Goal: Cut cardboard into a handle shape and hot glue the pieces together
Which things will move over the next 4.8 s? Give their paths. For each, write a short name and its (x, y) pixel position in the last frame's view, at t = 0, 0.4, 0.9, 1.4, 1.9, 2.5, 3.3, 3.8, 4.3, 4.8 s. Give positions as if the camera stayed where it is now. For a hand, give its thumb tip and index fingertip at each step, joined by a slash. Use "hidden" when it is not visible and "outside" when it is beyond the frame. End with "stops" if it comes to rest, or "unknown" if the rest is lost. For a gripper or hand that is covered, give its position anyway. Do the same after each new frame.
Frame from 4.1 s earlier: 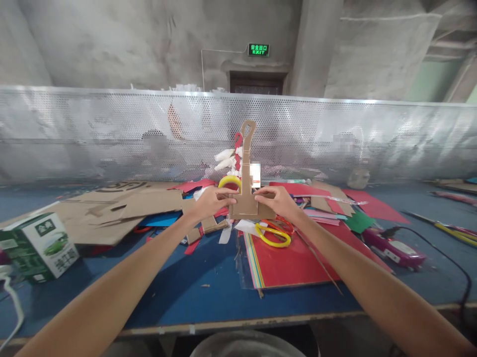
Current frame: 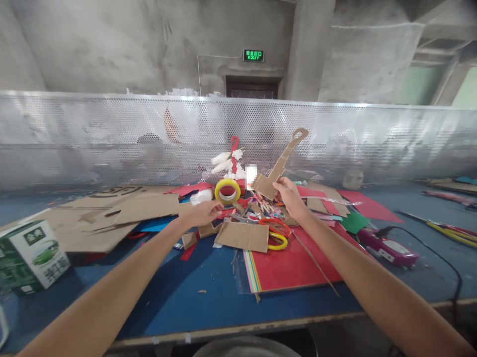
cardboard handle cutout with wide base: (279, 167) (278, 169) (283, 167) (289, 166) (276, 177) (266, 180) (244, 200) (244, 199) (249, 176) (266, 191)
narrow cardboard handle cutout: hidden hidden hidden hidden hidden (232, 164) (235, 182) (240, 174) (246, 174) (263, 187)
left hand: (222, 214)/(223, 211) (240, 222)/(246, 220) (243, 216)/(253, 214) (258, 209)/(267, 212) (251, 194)/(256, 194) (231, 183)/(227, 184) (236, 193)/(236, 194) (242, 192)/(244, 192) (242, 195)/(248, 184) (241, 205)/(249, 191)
right hand: (272, 184)/(276, 185) (268, 187)/(271, 187) (272, 184)/(275, 186) (278, 180)/(281, 181) (272, 188)/(270, 187) (260, 200)/(258, 197) (246, 208)/(243, 209) (244, 207)/(248, 202) (252, 190)/(252, 189) (256, 199)/(253, 192)

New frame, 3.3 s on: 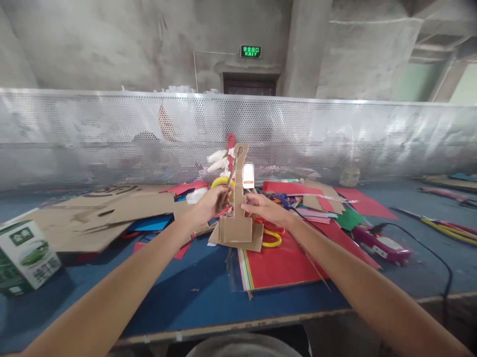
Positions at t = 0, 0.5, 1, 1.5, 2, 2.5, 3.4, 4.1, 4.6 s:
cardboard handle cutout with wide base: (238, 198) (239, 197) (244, 174) (260, 189) (258, 195) (237, 197) (236, 197) (232, 205) (224, 199)
narrow cardboard handle cutout: (230, 180) (234, 172) (241, 172) (258, 185) (260, 192) (240, 195) (239, 195) (235, 203) (229, 198)
left hand: (231, 191)/(231, 192) (236, 190)/(239, 190) (236, 194)/(242, 182) (235, 204)/(244, 189) (231, 205)/(238, 193) (212, 203)/(222, 194) (214, 203)/(222, 197) (209, 210)/(221, 204) (212, 206)/(220, 200)
right hand: (240, 206)/(237, 207) (238, 205)/(243, 201) (246, 188)/(246, 187) (250, 197)/(247, 190) (248, 205)/(246, 192) (257, 186)/(260, 188) (256, 187)/(258, 190) (251, 195)/(254, 199) (257, 196)/(254, 197)

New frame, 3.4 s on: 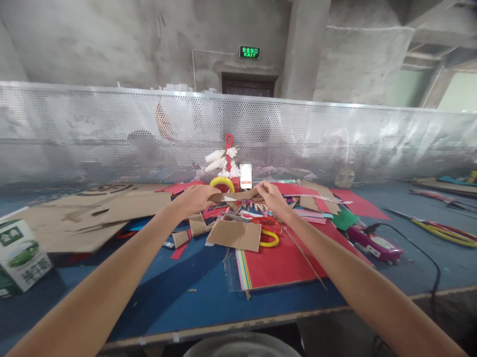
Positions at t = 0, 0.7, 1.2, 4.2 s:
cardboard handle cutout with wide base: (234, 197) (230, 205) (222, 199) (219, 205)
narrow cardboard handle cutout: (237, 195) (233, 203) (227, 197) (226, 203)
left hand: (212, 203)/(220, 197) (206, 210)/(219, 204) (209, 206)/(218, 200) (203, 209)/(214, 205)
right hand: (254, 187)/(256, 190) (249, 195)/(252, 199) (255, 196)/(252, 197) (253, 198)/(253, 197)

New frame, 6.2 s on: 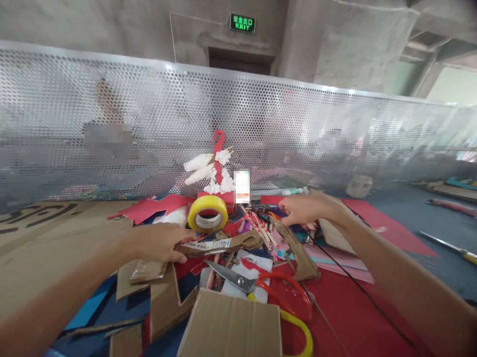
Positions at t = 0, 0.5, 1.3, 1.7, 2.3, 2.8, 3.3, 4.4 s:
narrow cardboard handle cutout: (220, 243) (225, 234) (226, 235) (231, 243) stops
blue hot glue gun: (291, 214) (252, 198) (238, 217) (237, 226) (234, 229) (241, 225) (238, 229) (243, 221)
left hand: (183, 259)/(193, 245) (202, 249)/(208, 238) (192, 238)/(192, 236) (205, 246)/(197, 250) stops
right hand: (285, 223)/(293, 223) (248, 208)/(250, 206) (237, 227)/(244, 234) (235, 236)/(246, 237) (232, 237)/(246, 240) (237, 236)/(254, 237) (234, 238)/(251, 241) (239, 231)/(255, 233)

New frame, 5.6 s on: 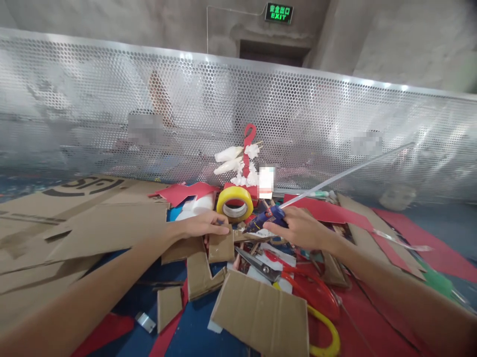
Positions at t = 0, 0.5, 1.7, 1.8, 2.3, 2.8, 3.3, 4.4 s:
blue hot glue gun: (269, 215) (265, 223) (287, 221) (295, 221) (292, 219) (311, 220) (287, 223) (287, 223)
right hand: (265, 223)/(278, 230) (261, 232)/(278, 240) (280, 226)/(293, 238) (289, 226)/(303, 237) (286, 225)/(299, 236) (307, 225)/(323, 239) (282, 229)/(292, 240) (281, 227)/(290, 236)

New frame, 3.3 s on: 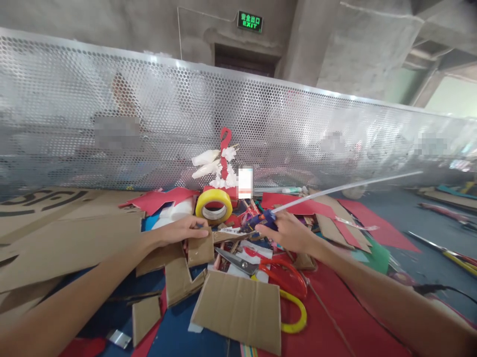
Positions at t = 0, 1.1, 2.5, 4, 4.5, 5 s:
blue hot glue gun: (262, 220) (262, 220) (271, 220) (293, 214) stops
right hand: (257, 226)/(268, 235) (257, 224)/(266, 232) (266, 226)/(278, 236) (287, 216)/(303, 228) stops

